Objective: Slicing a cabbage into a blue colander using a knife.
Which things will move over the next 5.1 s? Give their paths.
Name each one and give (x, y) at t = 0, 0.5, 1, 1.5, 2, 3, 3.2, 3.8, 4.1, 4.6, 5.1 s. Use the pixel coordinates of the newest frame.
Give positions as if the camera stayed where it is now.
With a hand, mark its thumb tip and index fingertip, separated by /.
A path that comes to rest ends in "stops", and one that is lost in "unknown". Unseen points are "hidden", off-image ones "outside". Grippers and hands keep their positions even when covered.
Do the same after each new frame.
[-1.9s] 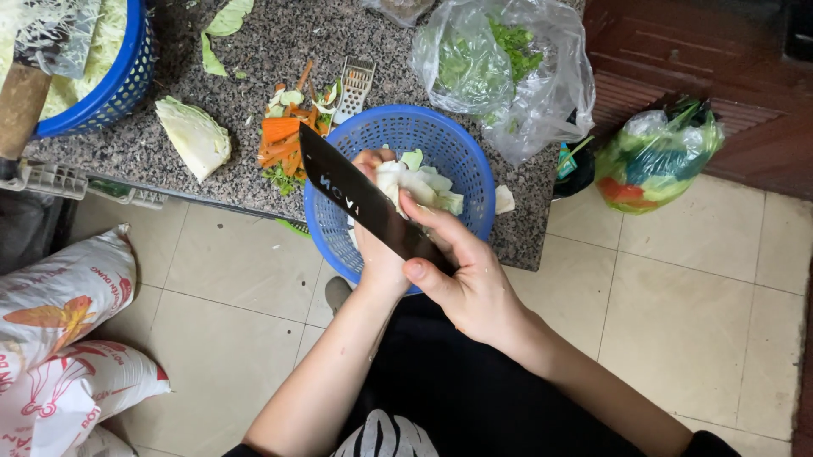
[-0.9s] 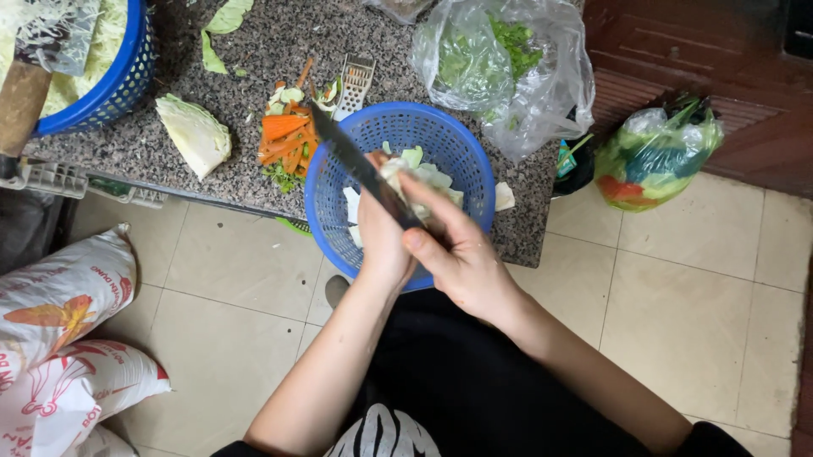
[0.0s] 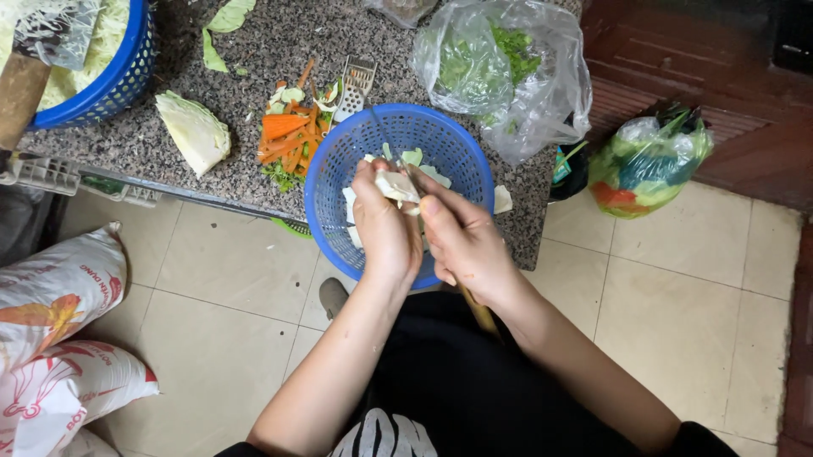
large knife with wooden handle: (422, 209) (446, 186) (446, 193) (469, 180) (678, 123) (473, 204) (426, 224) (501, 197) (511, 199) (485, 200) (474, 201)
small pale cabbage chunk: (396, 187) (410, 165) (415, 187) (427, 168) (435, 198) (401, 180) (399, 175) (399, 200) hidden hidden hidden
large cabbage wedge: (194, 132) (194, 132) (194, 132) (194, 132) (194, 132) (194, 132) (194, 132) (194, 132) (194, 132) (194, 132) (216, 133)
left hand: (360, 166)/(387, 173) (350, 152)/(369, 160) (396, 159)/(440, 172) (437, 188)/(407, 128) (427, 187)/(435, 161) (368, 159)/(389, 142) (365, 157)/(390, 143) (359, 175)/(343, 155) (291, 177)/(280, 153) (246, 181)/(220, 163) (216, 121)/(196, 133)
right hand: (426, 206)/(411, 178) (466, 172)/(433, 195) (460, 174)/(447, 212) (486, 161)/(470, 196) (726, 90)/(660, 128) (485, 200)/(469, 215) (434, 236)/(422, 191) (510, 173)/(475, 167) (521, 166)/(482, 174) (480, 161)/(456, 168) (469, 167)/(450, 176)

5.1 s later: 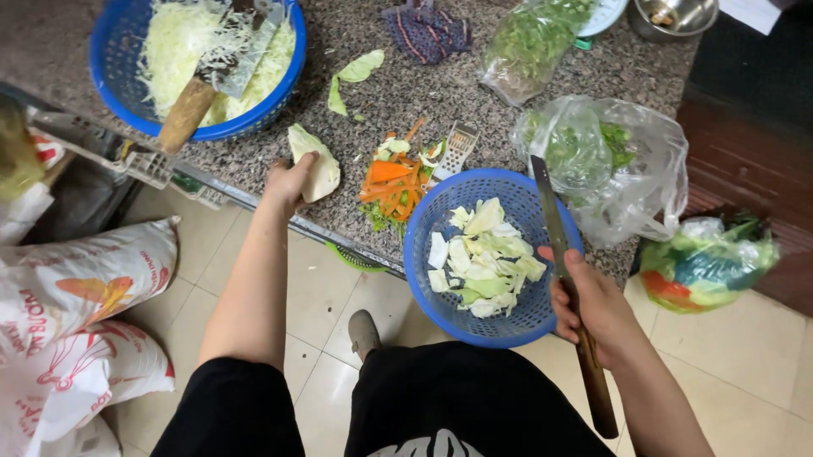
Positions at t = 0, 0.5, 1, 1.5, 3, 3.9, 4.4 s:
large knife with wooden handle: (568, 284) (565, 291) (552, 269) (608, 265) (541, 306) (543, 296) (554, 287)
large cabbage wedge: (315, 165) (323, 173) (429, 204) (533, 223) (530, 228) (543, 229) (552, 224)
left hand: (314, 154)/(287, 159) (311, 163)/(329, 167) (398, 205)/(438, 167) (500, 215)/(509, 189) (486, 185)/(515, 200) (491, 201)/(515, 203) (508, 202)/(525, 196)
right hand: (573, 253)/(542, 254) (567, 263)/(535, 262) (588, 268)/(506, 230) (641, 265)/(573, 286) (529, 337)/(558, 238) (546, 329)/(566, 240) (562, 331)/(582, 237)

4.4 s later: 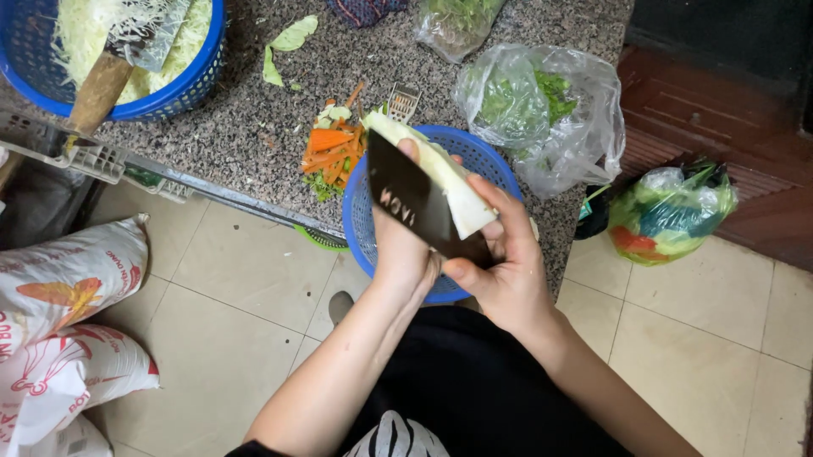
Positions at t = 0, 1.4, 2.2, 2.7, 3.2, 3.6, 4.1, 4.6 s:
large knife with wooden handle: (448, 232) (517, 200) (479, 227) (468, 233) (477, 227) (474, 216) (480, 209) (469, 218)
large cabbage wedge: (432, 168) (436, 193) (443, 195) (443, 203) (446, 207) (445, 204) (441, 199) (437, 198)
left hand: (404, 153)/(428, 147) (376, 169)/(408, 140) (467, 233)/(431, 165) (470, 242)/(429, 166) (465, 233)/(428, 168) (469, 227)/(429, 170) (462, 230)/(437, 171) (460, 226)/(428, 174)
right hand: (453, 274)/(478, 181) (550, 175)/(495, 217) (487, 243)/(485, 171) (476, 265)/(494, 180) (484, 251)/(489, 183) (487, 228)/(473, 178) (497, 216)/(486, 180) (468, 229)/(472, 179)

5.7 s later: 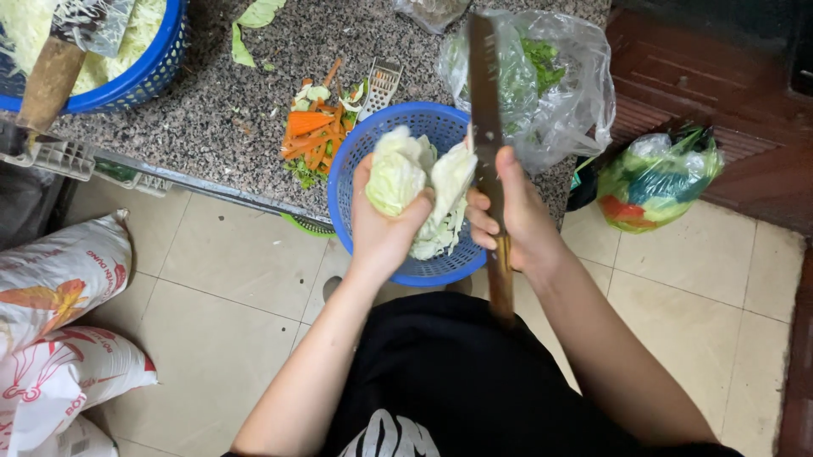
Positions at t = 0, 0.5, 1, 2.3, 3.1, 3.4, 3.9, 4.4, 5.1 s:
large knife with wooden handle: (489, 171) (518, 183) (532, 201) (531, 213) (534, 210) (535, 211) (479, 223) (458, 225) (443, 217)
large cabbage wedge: (398, 174) (346, 199) (246, 171) (391, 215) (418, 221) (426, 220) (419, 196) (400, 163) (412, 183)
white cabbage core piece: (452, 175) (476, 186) (489, 196) (520, 209) stops
left hand: (423, 191)/(386, 153) (346, 188)/(363, 176) (225, 163)/(247, 140) (382, 206)/(407, 200) (414, 215)/(425, 211) (418, 214)/(428, 211) (423, 195)/(412, 176) (390, 165)/(384, 140) (402, 188)/(404, 161)
right hand: (513, 150)/(468, 155) (536, 146)/(494, 160) (553, 159)/(508, 172) (529, 195)/(515, 195) (531, 196)/(533, 192) (534, 190)/(518, 194) (484, 231)/(473, 192) (454, 232)/(443, 201) (434, 218)/(447, 176)

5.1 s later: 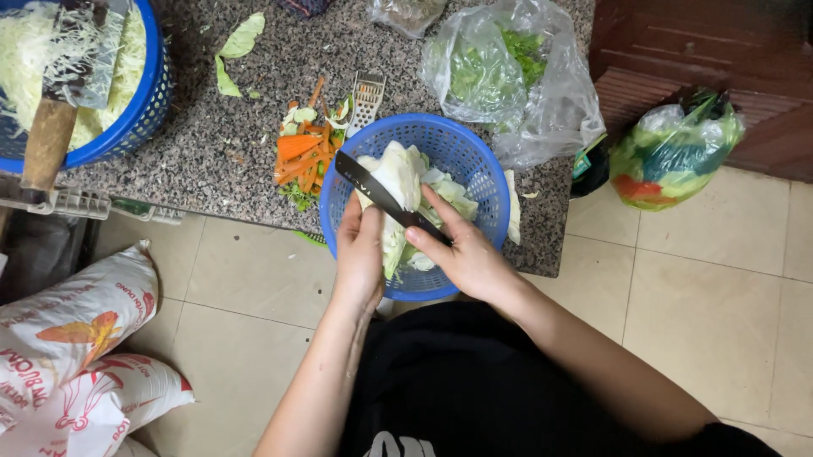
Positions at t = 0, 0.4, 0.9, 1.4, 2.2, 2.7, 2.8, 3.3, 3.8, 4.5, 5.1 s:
large knife with wooden handle: (426, 228) (417, 221) (453, 220) (440, 253) (430, 227) (463, 232) (465, 229) (451, 248) (453, 241) (442, 251) (433, 236)
large cabbage wedge: (391, 197) (393, 203) (414, 245) (385, 183) (412, 191) (424, 215) (417, 212) (392, 174) (388, 193) (386, 180) (393, 185)
left hand: (381, 204)/(382, 175) (374, 206)/(387, 195) (407, 235)/(417, 230) (390, 216)/(373, 190) (406, 216)/(378, 184) (426, 227)/(407, 198) (420, 214)/(405, 194) (368, 181)/(382, 177) (364, 182)/(373, 181) (362, 181)/(380, 181) (368, 193)/(387, 190)
right hand: (413, 232)/(428, 185) (407, 221)/(434, 183) (443, 189)/(439, 194) (429, 263)/(428, 231) (417, 223)/(425, 204) (444, 202)/(437, 209) (454, 198)/(445, 218) (443, 259)/(440, 224) (446, 255)/(443, 226) (436, 265)/(433, 233) (422, 242)/(426, 215)

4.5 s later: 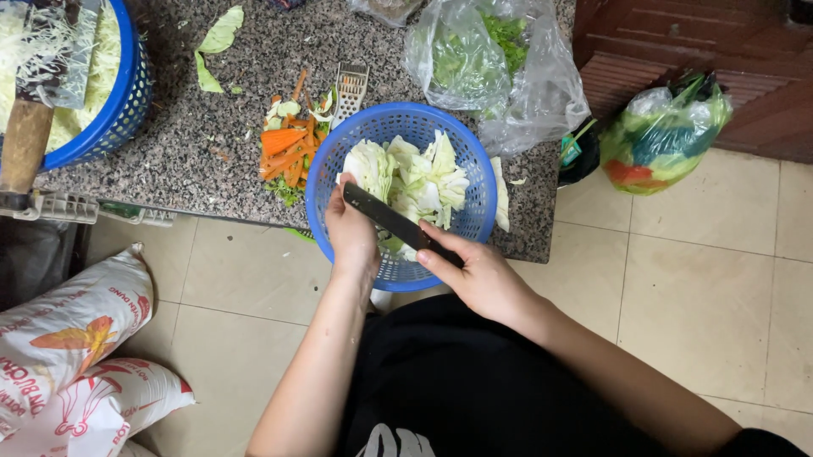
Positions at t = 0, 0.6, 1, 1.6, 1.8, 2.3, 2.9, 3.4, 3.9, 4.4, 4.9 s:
large knife with wooden handle: (428, 245) (419, 230) (442, 229) (497, 207) (505, 211) (549, 195) (505, 202) (543, 219) (515, 250) (486, 199) (434, 221)
large cabbage wedge: (367, 175) (376, 180) (400, 221) (396, 211) (396, 211) hidden hidden hidden hidden hidden hidden
white cabbage core piece: (500, 194) (500, 194) (500, 194) (500, 194) (500, 194) (500, 194) (496, 185) (518, 208) (485, 205) (391, 201) (377, 194)
left hand: (346, 178)/(365, 177) (354, 190)/(373, 186) (379, 208)/(398, 211) (361, 218)/(346, 178) (354, 211)/(340, 175) (396, 234)/(410, 203) (424, 242)/(410, 203) (436, 234)/(449, 197) (465, 206)/(473, 198) (370, 196)/(401, 190) (387, 205)/(374, 204)
right hand: (422, 259)/(419, 227) (408, 236)/(412, 210) (418, 206)/(424, 216) (490, 157)/(458, 182) (499, 164)/(468, 189) (527, 195)/(530, 179) (483, 200)/(506, 177) (517, 212)/(519, 203) (487, 220)/(498, 179) (479, 204)/(462, 177) (441, 221)/(423, 187)

